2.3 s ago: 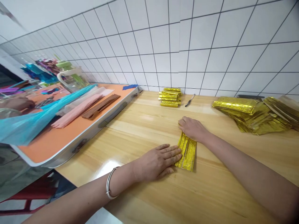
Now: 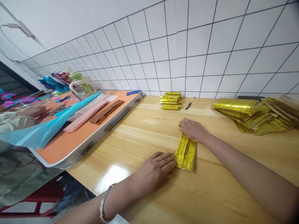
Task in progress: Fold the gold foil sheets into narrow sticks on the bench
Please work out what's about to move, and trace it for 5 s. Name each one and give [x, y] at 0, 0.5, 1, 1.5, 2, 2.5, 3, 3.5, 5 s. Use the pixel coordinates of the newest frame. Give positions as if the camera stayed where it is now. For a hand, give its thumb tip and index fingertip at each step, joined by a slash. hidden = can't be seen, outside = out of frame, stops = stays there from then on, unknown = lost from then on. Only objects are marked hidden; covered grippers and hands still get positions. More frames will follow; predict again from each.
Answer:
left hand: [173, 175]/[180, 163] [193, 172]/[196, 152] [198, 198]/[197, 159] [198, 208]/[198, 161] [199, 206]/[199, 163] [199, 205]/[197, 159] [198, 216]/[196, 166] outside/[194, 170] outside/[195, 187]
right hand: [181, 129]/[181, 127] [180, 129]/[181, 127] [181, 129]/[182, 127] [187, 121]/[186, 123] [183, 160]/[175, 144] [180, 145]/[174, 134] [178, 132]/[173, 123] [179, 125]/[177, 121] [178, 142]/[175, 130]

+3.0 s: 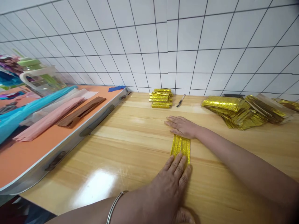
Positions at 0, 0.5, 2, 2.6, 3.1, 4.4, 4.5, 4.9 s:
folded gold foil sheet: [181, 149] [181, 149] [183, 155] [179, 146] [185, 155] [183, 150] [182, 150] [180, 156]
left hand: outside/[193, 168] outside/[191, 172] outside/[195, 192] unknown
right hand: [172, 132]/[166, 123] [172, 125]/[170, 120] [172, 143]/[168, 129] [171, 134]/[169, 123] [185, 137]/[182, 128] [178, 155]/[170, 143] [177, 149]/[169, 137] [175, 147]/[169, 134]

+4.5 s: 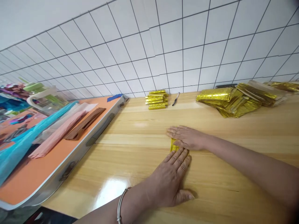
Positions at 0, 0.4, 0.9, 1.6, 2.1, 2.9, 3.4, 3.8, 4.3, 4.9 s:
folded gold foil sheet: [179, 143] [180, 149] [181, 149] [182, 146] [181, 145] [180, 146] [180, 139] stops
right hand: [175, 144]/[167, 134] [174, 142]/[167, 131] [174, 142]/[167, 131] [179, 135]/[173, 126] [184, 149]/[179, 135] [180, 142]/[173, 134] [178, 136]/[170, 128] [178, 143]/[171, 127] [187, 150]/[178, 126] [188, 152]/[180, 126]

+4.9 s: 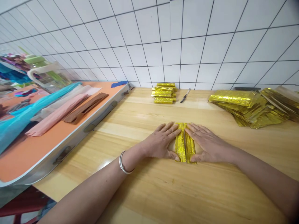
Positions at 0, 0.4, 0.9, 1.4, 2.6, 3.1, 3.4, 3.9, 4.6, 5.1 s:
left hand: [178, 161]/[182, 130] [180, 155]/[181, 130] [183, 160]/[182, 132] [183, 163]/[183, 130] [185, 163]/[190, 141] [184, 162]/[191, 148] [183, 159]/[189, 147] [188, 184]/[188, 148] [192, 198]/[193, 163] [205, 214]/[194, 163]

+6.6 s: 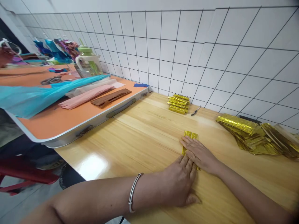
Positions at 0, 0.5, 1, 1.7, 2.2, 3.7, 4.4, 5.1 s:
left hand: [203, 203]/[198, 165] outside/[201, 186] [191, 172]/[190, 151] [203, 191]/[203, 167] [202, 195]/[204, 166] [203, 201]/[204, 170] [206, 209]/[203, 170] [190, 165]/[195, 166]
right hand: [187, 153]/[181, 141] [184, 141]/[181, 130] [185, 139]/[181, 130] [185, 138]/[181, 129] [192, 126]/[190, 121] [186, 141]/[181, 132] [190, 158]/[182, 145] [187, 151]/[181, 140]

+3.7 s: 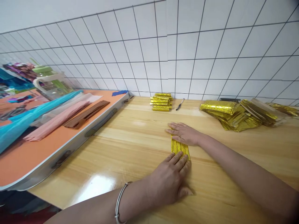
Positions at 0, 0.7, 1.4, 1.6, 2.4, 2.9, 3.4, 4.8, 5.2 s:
left hand: [194, 194]/[192, 162] [197, 201]/[191, 162] [176, 162]/[182, 160] [174, 161]/[178, 163] [170, 160]/[180, 161] [168, 160]/[180, 159] [170, 159]/[177, 155] [175, 151]/[171, 154] [175, 152]/[173, 152]
right hand: [173, 137]/[167, 130] [178, 153]/[169, 143] [175, 147]/[168, 137] [176, 145]/[169, 135] [198, 152]/[187, 148] [193, 159]/[186, 158] [190, 156]/[186, 155] [189, 152]/[191, 155] [189, 153]/[190, 155]

